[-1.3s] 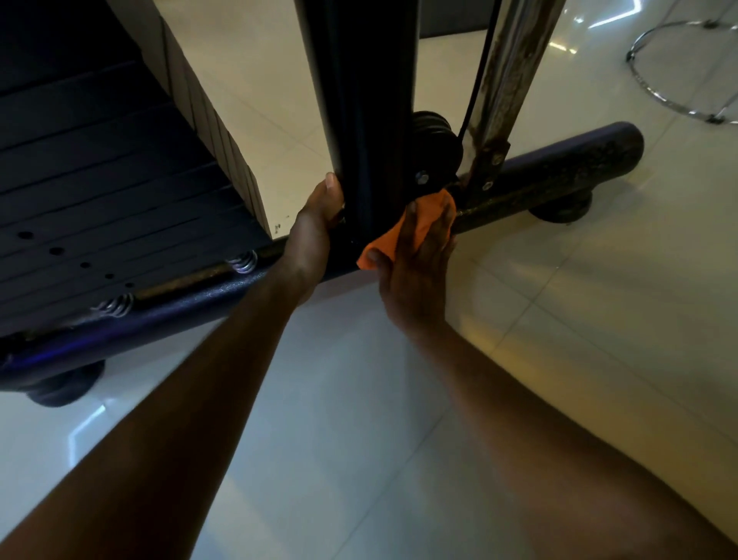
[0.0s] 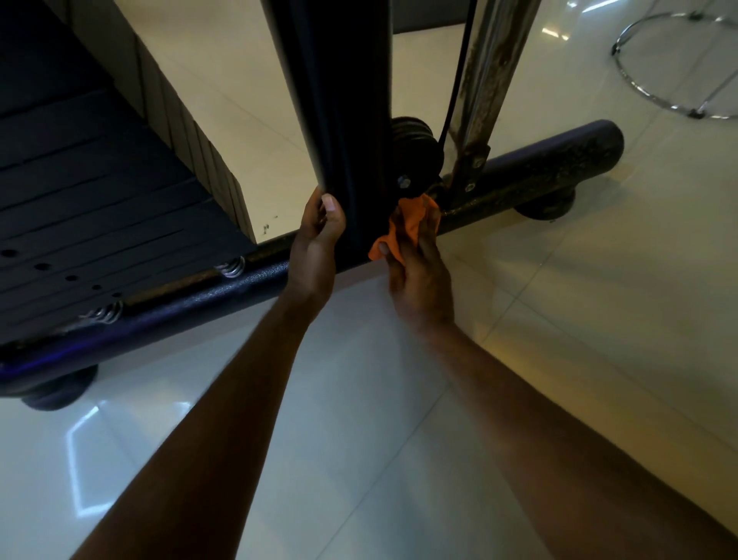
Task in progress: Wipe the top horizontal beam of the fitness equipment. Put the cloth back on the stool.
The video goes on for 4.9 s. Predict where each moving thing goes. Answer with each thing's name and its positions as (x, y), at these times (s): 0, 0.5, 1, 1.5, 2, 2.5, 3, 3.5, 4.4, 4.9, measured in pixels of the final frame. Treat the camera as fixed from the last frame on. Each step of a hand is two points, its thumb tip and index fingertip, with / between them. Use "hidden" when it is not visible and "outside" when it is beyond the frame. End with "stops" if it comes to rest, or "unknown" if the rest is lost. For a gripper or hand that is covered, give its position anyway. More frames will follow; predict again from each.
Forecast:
orange cloth: (408, 226) (448, 236) hidden hidden hidden hidden hidden hidden hidden hidden
left hand: (340, 203)/(350, 224) (367, 223)/(340, 208) unknown
right hand: (385, 252)/(394, 213) (440, 250)/(427, 208) unknown

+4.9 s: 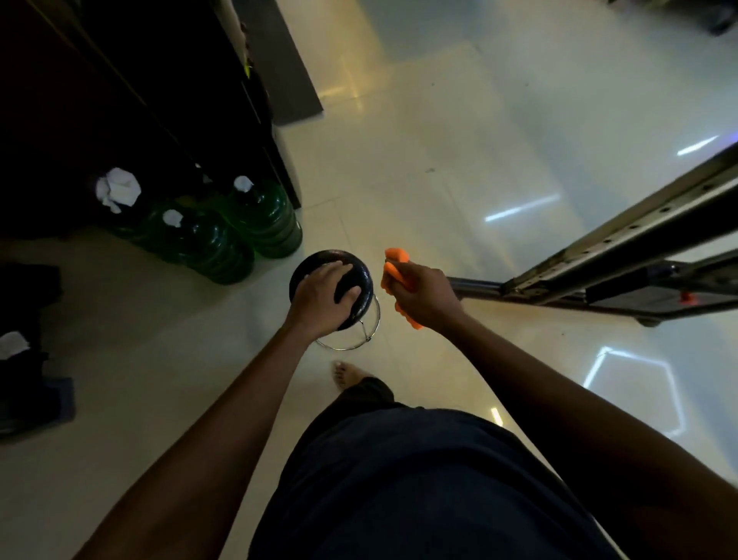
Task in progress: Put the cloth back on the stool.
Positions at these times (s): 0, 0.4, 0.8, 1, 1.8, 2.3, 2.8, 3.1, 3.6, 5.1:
orange cloth: (395, 275) (403, 357) (348, 347) (331, 338) (342, 336) (351, 329) (346, 359) (342, 351) (320, 349) (293, 353)
left hand: (357, 287)/(348, 264) (395, 358)/(389, 345) (348, 325)/(347, 325) (329, 310)/(322, 293) (311, 308)/(332, 292) (307, 276)/(311, 282) (306, 292)/(311, 292) (315, 340)/(297, 302) (296, 326)/(292, 310) (250, 307)/(265, 306)
right hand: (385, 276)/(384, 271) (408, 326)/(390, 331) (367, 318)/(366, 307) (353, 306)/(342, 301) (332, 339)/(352, 301) (351, 335)/(363, 318) (344, 351)/(357, 338) (345, 344)/(361, 321) (344, 355)/(369, 305) (317, 317)/(318, 317)

